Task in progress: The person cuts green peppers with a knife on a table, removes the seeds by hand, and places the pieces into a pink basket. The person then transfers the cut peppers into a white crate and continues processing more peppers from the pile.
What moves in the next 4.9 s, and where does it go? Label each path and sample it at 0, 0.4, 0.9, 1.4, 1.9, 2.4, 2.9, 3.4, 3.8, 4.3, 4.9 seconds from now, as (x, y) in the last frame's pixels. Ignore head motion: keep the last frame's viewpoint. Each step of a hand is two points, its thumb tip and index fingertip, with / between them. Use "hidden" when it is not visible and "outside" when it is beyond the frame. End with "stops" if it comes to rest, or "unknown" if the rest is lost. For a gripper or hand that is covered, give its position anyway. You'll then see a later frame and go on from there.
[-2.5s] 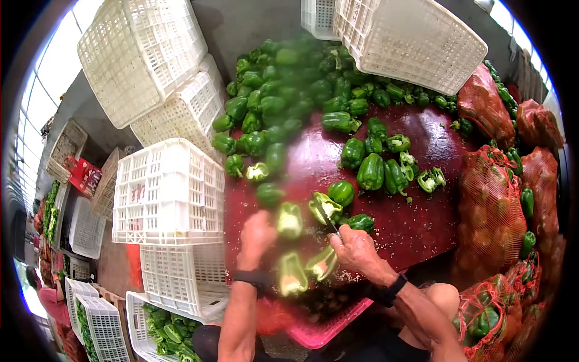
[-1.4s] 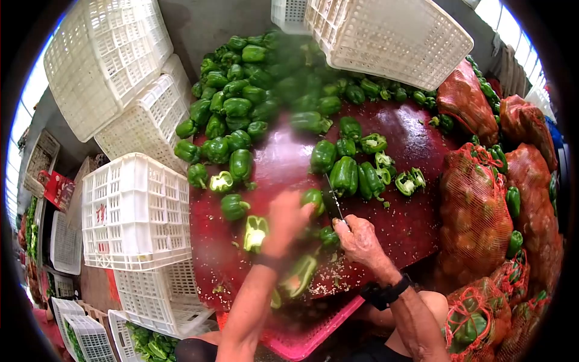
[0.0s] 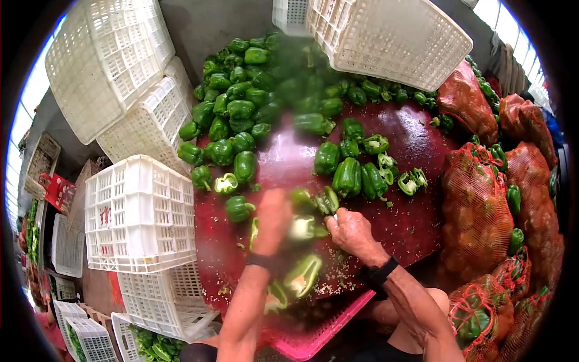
cleaver with wooden handle: (326, 204) (312, 197) (318, 193) (330, 195) (328, 197) (324, 196) (343, 210) (296, 202) (296, 210) stops
round light green pepper: (301, 199) (301, 199) (301, 199) (291, 203) (282, 202) (273, 200) (268, 201) (278, 203) (281, 204) (283, 205) (272, 214)
green pepper offcut: (329, 200) (329, 200) (329, 200) (329, 200) (329, 200) (329, 200) (338, 207) stops
left hand: (290, 201)/(284, 196) (236, 199)/(229, 189) (272, 197)/(260, 194) (289, 205)/(281, 193) (299, 199)/(300, 189) (323, 209)/(319, 206) (299, 193)/(298, 190) (270, 201)/(266, 191) (274, 201)/(269, 197) (275, 199)/(266, 201) (262, 204)/(262, 201)
right hand: (330, 219)/(338, 222) (330, 220)/(334, 230) (326, 213)/(335, 219) (343, 215)/(353, 217) (340, 222)/(350, 224) (330, 217)/(339, 223) (358, 224)/(366, 228) (304, 226)/(311, 227) (302, 226)/(312, 230) (297, 229)/(305, 231) (298, 226)/(309, 228)

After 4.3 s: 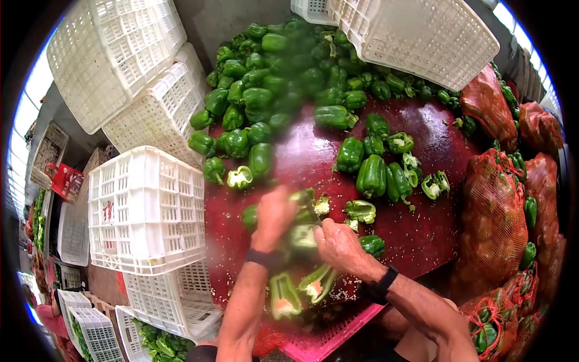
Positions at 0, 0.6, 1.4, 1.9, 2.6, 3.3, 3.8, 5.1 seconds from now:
cleaver with wooden handle: (315, 217) (314, 214) (410, 141) (428, 137) (326, 216) (297, 231) (298, 230) (267, 274)
round light green pepper: (301, 204) (289, 212) (322, 200) (322, 200) (287, 220) (274, 220) (289, 223) outside
left hand: (294, 197)/(284, 199) (279, 202)/(279, 199) (369, 214)/(366, 206) (371, 222)/(367, 214) (284, 214)/(282, 203) (284, 219)/(283, 210) (290, 214)/(284, 204) outside
right hand: (317, 233)/(325, 235) (318, 229)/(329, 231) (418, 170)/(412, 183) (431, 170)/(424, 183) (330, 241)/(335, 237) (303, 254)/(309, 256) (304, 256)/(310, 255) (308, 305)/(304, 298)

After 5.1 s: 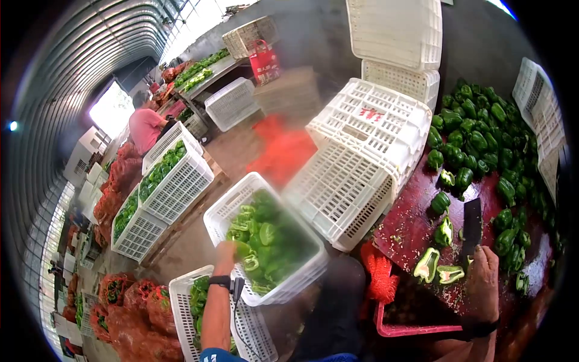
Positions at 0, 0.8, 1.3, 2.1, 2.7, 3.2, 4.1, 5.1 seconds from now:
cleaver with wooden handle: (471, 226) (521, 247) (534, 260) (533, 256) (529, 258) (519, 276) (489, 295) (489, 295)
long green pepper half: (426, 265) (426, 265) (431, 259) (441, 236) stops
long green pepper half: (451, 273) (451, 273) (451, 273) (467, 279) (441, 267) (457, 266) (436, 321) (422, 301)
left hand: (237, 240)/(237, 239) (440, 233)/(442, 222) (423, 292)/(442, 265) (463, 284)/(469, 275) (438, 264)/(447, 254) (451, 283)/(455, 270) (426, 323)/(445, 312) (429, 309)/(434, 289)
right hand: (476, 258)/(474, 255) (518, 268)/(512, 276) (532, 270)/(526, 276) (525, 272)/(519, 278) (522, 271)/(515, 277) (510, 288)/(507, 292) (439, 319)/(437, 309) (434, 303)/(437, 301)

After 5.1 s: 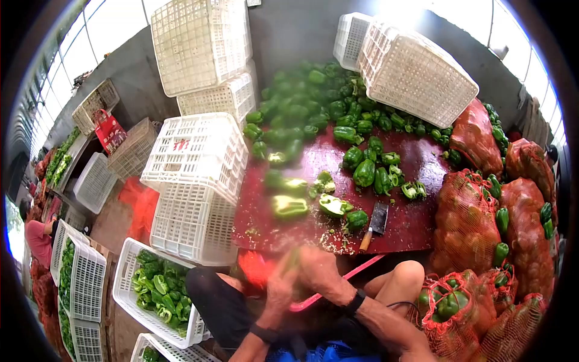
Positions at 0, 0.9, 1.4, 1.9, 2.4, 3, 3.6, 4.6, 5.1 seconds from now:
long green pepper half: (289, 206) (289, 206) (289, 206) (289, 206) (289, 206) (289, 206) (289, 206) (286, 223) (270, 277)
long green pepper half: (289, 265) (288, 269) (292, 265) (282, 271) (275, 274) (170, 359) hidden hidden hidden
left hand: (297, 268)/(293, 250) (279, 266)/(284, 253) (295, 273)/(290, 254) (269, 269)/(273, 256) (271, 272)/(265, 256) (164, 359)/(160, 354) (140, 336)/(133, 330) (260, 275)/(260, 263) (268, 271)/(262, 259)
right hand: (300, 261)/(302, 258) (308, 255)/(307, 252) (298, 262)/(299, 255) (312, 245)/(311, 248) (280, 276)/(279, 273) (243, 261)/(245, 265) (291, 229)/(289, 229) (284, 219)/(287, 212) (272, 273)/(281, 266)

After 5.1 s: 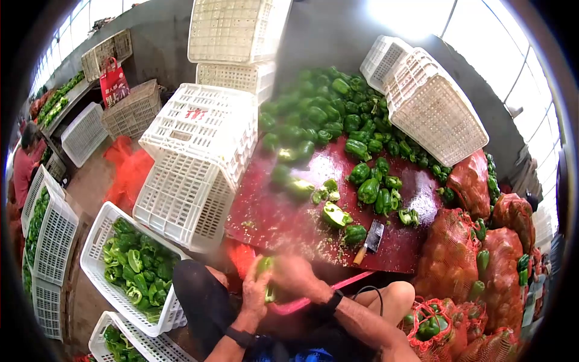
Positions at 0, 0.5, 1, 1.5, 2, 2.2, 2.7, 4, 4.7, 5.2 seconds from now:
cleaver with wooden handle: (374, 237) (374, 237) (374, 237) (374, 237) (374, 237) (374, 237) (374, 237) (374, 237) (367, 224) (338, 195)
long green pepper half: (266, 276) (269, 278) (266, 285) (263, 291) (169, 325) (112, 344) hidden hidden hidden hidden
small dark green pepper: (355, 234) (355, 234) (355, 234) (355, 234) hidden hidden hidden (299, 206) (309, 225) (306, 227)
left hand: (268, 271)/(262, 256) (273, 283)/(267, 262) (255, 284)/(264, 264) (268, 297)/(267, 270) (164, 340)/(159, 302) (113, 347)/(102, 334) (130, 310)/(124, 301) (294, 201)/(293, 193) (309, 224)/(308, 213) (312, 223)/(307, 211)
right hand: (269, 273)/(279, 267) (276, 284)/(279, 280) (294, 276)/(282, 274) (279, 271)/(275, 262) (240, 255)/(238, 254) (252, 260)/(252, 259) (301, 231)/(305, 235) (345, 194)/(346, 194) (362, 238)/(368, 238) (350, 205)/(356, 203)

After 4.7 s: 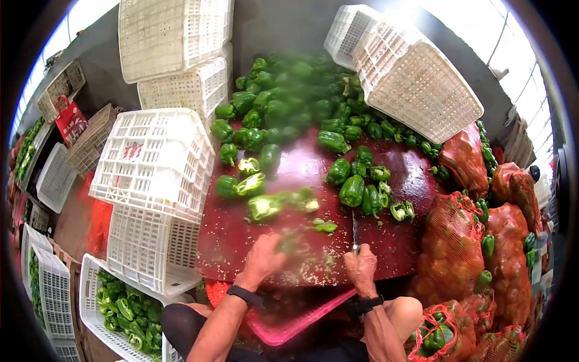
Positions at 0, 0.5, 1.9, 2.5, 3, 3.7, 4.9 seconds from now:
cleaver with wooden handle: (355, 231) (317, 204) (295, 289) (272, 268) (320, 229) (280, 248) (294, 238)
small dark green pepper: (289, 243) (284, 243) (247, 225) (237, 223) (274, 245) (266, 247) (273, 237)
left hand: (284, 253)/(280, 240) (286, 251)/(279, 237) (249, 230)/(238, 220) (238, 225)/(228, 218) (276, 251)/(268, 236) (272, 257)/(265, 243) (258, 247)/(252, 236)
right hand: (350, 254)/(357, 252) (330, 219)/(338, 215) (329, 295)/(319, 288) (302, 279)/(297, 270) (344, 253)/(340, 252) (310, 272)/(307, 274) (317, 239)/(316, 237)

